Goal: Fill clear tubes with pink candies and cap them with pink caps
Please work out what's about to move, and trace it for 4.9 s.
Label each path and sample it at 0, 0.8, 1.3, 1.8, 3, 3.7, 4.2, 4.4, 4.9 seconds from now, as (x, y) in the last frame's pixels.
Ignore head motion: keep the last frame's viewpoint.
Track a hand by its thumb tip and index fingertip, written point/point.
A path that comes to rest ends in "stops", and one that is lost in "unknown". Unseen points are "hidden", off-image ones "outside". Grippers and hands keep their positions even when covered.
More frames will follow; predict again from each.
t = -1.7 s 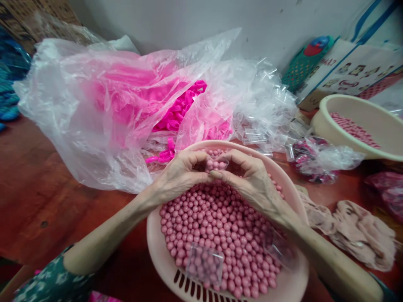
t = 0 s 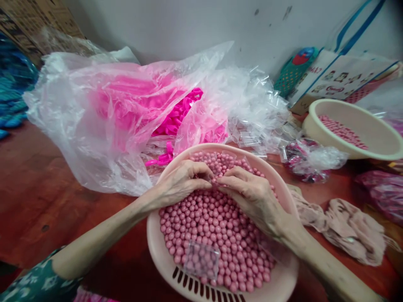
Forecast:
small clear plastic candy container: (213, 180) (211, 177) (209, 175) (206, 174) (198, 164) (202, 163) stops
small clear plastic candy container: (201, 260) (201, 260) (201, 260) (201, 260) (205, 256) (228, 195) (233, 199) (229, 197) (242, 191)
left hand: (214, 185)/(216, 186) (210, 182)/(213, 174) (208, 179)/(214, 175) (210, 182)/(215, 179) (192, 171)/(192, 161) (212, 206)/(218, 193) (234, 209)/(235, 206) (229, 204)/(230, 200) (212, 202)/(218, 191)
right hand: (225, 186)/(217, 188) (238, 195)/(228, 200) (239, 206)/(231, 194) (217, 176)/(209, 177) (217, 246)/(219, 255) (233, 200)/(233, 205) (229, 207)/(229, 210) (230, 209)/(230, 203) (241, 198)/(238, 199)

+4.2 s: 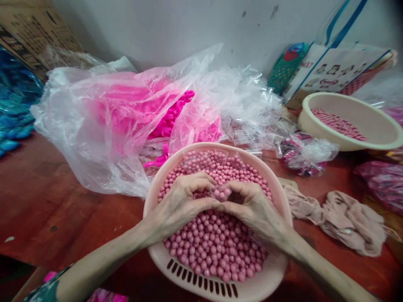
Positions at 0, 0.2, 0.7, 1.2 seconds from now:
small clear plastic candy container: (220, 193) (217, 192) (230, 186) (219, 188)
left hand: (223, 203)/(224, 200) (218, 199)/(220, 195) (204, 198)/(210, 187) (210, 200)/(215, 194)
right hand: (218, 201)/(219, 204) (220, 204)/(220, 198) (230, 193)/(228, 194) (221, 194)/(217, 192)

